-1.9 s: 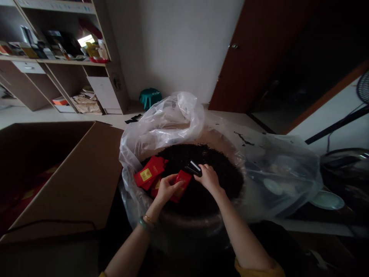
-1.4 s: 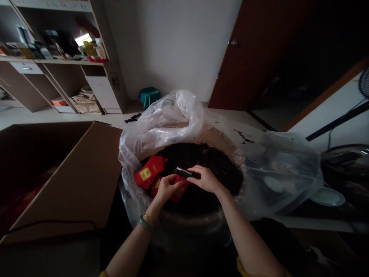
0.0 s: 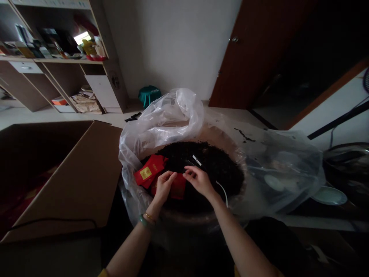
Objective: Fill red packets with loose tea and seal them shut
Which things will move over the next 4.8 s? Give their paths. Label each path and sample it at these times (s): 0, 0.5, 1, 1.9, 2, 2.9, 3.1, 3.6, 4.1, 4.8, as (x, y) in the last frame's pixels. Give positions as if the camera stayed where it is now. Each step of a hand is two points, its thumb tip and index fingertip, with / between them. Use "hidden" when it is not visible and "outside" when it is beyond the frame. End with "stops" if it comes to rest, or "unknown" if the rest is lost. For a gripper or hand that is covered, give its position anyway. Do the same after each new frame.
black handheld heat sealer with white cord: (198, 164) (198, 164) (198, 164) (197, 164) (199, 164) (188, 175) (187, 175) (188, 174) (200, 165) (200, 165)
red packet with yellow label: (178, 186) (183, 188) (180, 184) (180, 185) (180, 185) (179, 190) (179, 191) (178, 189) (175, 189) (34, 144)
left hand: (177, 173)/(176, 178) (182, 179)/(183, 178) (180, 178)/(178, 175) (182, 178)/(178, 174) (182, 178)/(177, 175) (184, 180)/(179, 178) (184, 180)/(179, 179) (182, 177)/(179, 178) (176, 174)/(177, 177) (126, 161)/(113, 151)
right hand: (185, 173)/(184, 168) (191, 169)/(187, 174) (185, 178)/(183, 180) (198, 169)/(199, 163) (199, 168)/(200, 162) (186, 180)/(186, 171) (187, 179)/(186, 172) (187, 179)/(185, 172) (185, 175)/(185, 173) (204, 167)/(196, 169)

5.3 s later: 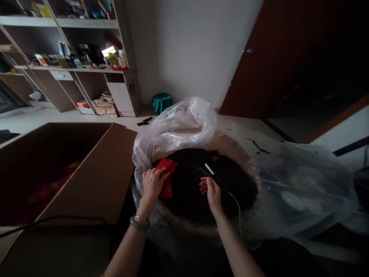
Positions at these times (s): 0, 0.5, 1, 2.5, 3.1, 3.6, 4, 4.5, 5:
black handheld heat sealer with white cord: (210, 172) (210, 172) (210, 172) (210, 172) (210, 172) (210, 172) (210, 172) (229, 167) (224, 167)
red packet with yellow label: (164, 169) (184, 188) (184, 188) (188, 183) (189, 184) (191, 187) (188, 184) (183, 180) (183, 179)
left hand: (165, 174)/(166, 170) (187, 182)/(186, 181) (187, 182)/(185, 181) (182, 177)/(184, 174) (190, 186)/(182, 168) (187, 190)/(193, 179) (184, 187)/(188, 175) (185, 184)/(181, 171) (185, 184)/(179, 168)
right hand: (207, 177)/(201, 179) (191, 180)/(191, 167) (190, 179)/(188, 173) (194, 182)/(187, 182) (198, 181)/(187, 184) (195, 184)/(184, 185) (213, 171)/(199, 182) (206, 172)/(215, 163) (183, 181)/(179, 170)

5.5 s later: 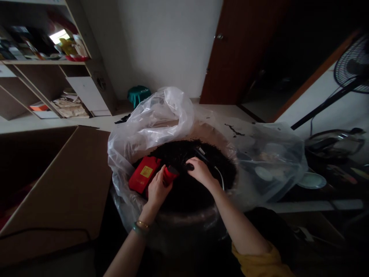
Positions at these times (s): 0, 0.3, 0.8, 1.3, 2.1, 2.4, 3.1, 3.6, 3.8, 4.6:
red packet with yellow label: (170, 175) (170, 176) (170, 176) (169, 176) (169, 176) (169, 176) (171, 178) (169, 177) (171, 174) (173, 184)
left hand: (169, 181)/(165, 165) (169, 182)/(165, 165) (169, 182)/(167, 166) (168, 183)/(167, 165) (169, 181)/(164, 165) (170, 182)/(166, 165) (171, 184)/(167, 169) (175, 185)/(170, 175) (175, 185)/(171, 178) (176, 183)/(175, 175)
right hand: (190, 169)/(184, 165) (180, 171)/(174, 168) (178, 170)/(172, 170) (176, 173)/(170, 171) (175, 172)/(168, 161) (172, 176)/(173, 178) (169, 182)/(172, 184) (171, 178)/(171, 178) (172, 173)/(173, 174) (176, 176)/(174, 176)

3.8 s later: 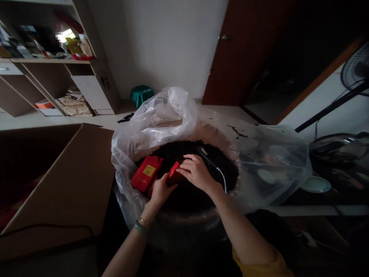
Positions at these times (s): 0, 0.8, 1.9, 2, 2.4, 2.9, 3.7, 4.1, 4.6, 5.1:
red packet with yellow label: (174, 173) (176, 183) (173, 186) (173, 186) (172, 189) (172, 187) (172, 191) (170, 194) (174, 194) (174, 194)
left hand: (177, 183)/(173, 176) (179, 181)/(178, 174) (181, 187)/(178, 182) (181, 186)/(178, 182) (180, 184)/(177, 181) (178, 182)/(175, 178) (173, 183)/(174, 179) (168, 182)/(170, 183) (176, 191)/(177, 193) (180, 191)/(180, 191)
right hand: (176, 171)/(176, 173) (179, 174)/(177, 174) (177, 170)/(177, 173) (177, 171)/(177, 172) (179, 170)/(178, 172) (201, 158)/(202, 152) (173, 182)/(166, 169) (180, 177)/(176, 173) (175, 179)/(173, 175) (182, 184)/(174, 179)

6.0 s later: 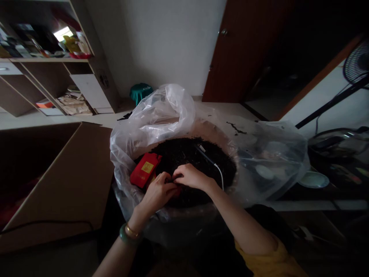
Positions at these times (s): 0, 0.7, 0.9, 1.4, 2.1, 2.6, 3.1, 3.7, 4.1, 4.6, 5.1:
black handheld heat sealer with white cord: (204, 153) (204, 153) (204, 153) (204, 153) (204, 153) (204, 153) (204, 153) (204, 153) (204, 153) (200, 144) (178, 161)
red packet with yellow label: (174, 191) (173, 190) (174, 190) (174, 191) (175, 174) (181, 171) (177, 170) (174, 178) (175, 172) (174, 171) (174, 176)
left hand: (176, 189)/(177, 188) (174, 187)/(174, 187) (174, 189)/(173, 192) (170, 189)/(172, 190) (174, 168)/(176, 167) (183, 170)/(181, 163) (177, 164)/(177, 162) (176, 163)/(175, 163) (181, 170)/(180, 166) (180, 169)/(179, 167) (181, 171)/(180, 170)
right hand: (176, 181)/(171, 181) (182, 164)/(179, 161) (175, 188)/(171, 189) (179, 182)/(174, 178) (178, 171)/(177, 172) (181, 170)/(180, 166) (182, 162)/(183, 150) (177, 164)/(177, 165) (191, 150)/(193, 145) (197, 150)/(198, 145) (178, 164)/(181, 163)

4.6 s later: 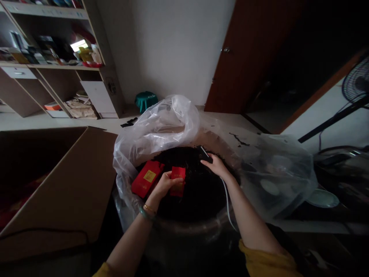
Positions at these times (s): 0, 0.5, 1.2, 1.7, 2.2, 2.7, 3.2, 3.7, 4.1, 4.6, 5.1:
black handheld heat sealer with white cord: (206, 155) (184, 172) (183, 172) (191, 162) (194, 167) stops
red packet with yellow label: (178, 182) (178, 186) (178, 186) (176, 184) (178, 186) (177, 181) (178, 178) (178, 179) (178, 181) (193, 170) outside
left hand: (185, 179)/(182, 177) (185, 182)/(184, 180) (185, 179)/(184, 178) (181, 174)/(178, 174) (178, 170)/(177, 177) (181, 173)/(178, 166) (176, 172)/(179, 174) (176, 170)/(175, 172) (176, 170)/(176, 170) (183, 174)/(182, 172) (160, 167)/(161, 165)
right hand: (201, 161)/(202, 155) (182, 174)/(185, 173) (182, 173)/(187, 175) (188, 166)/(192, 162) (180, 171)/(180, 173) (184, 172)/(183, 169) (186, 173)/(186, 166) (185, 174)/(184, 167) (184, 173)/(183, 173) (204, 165)/(204, 169) (159, 165)/(156, 161)

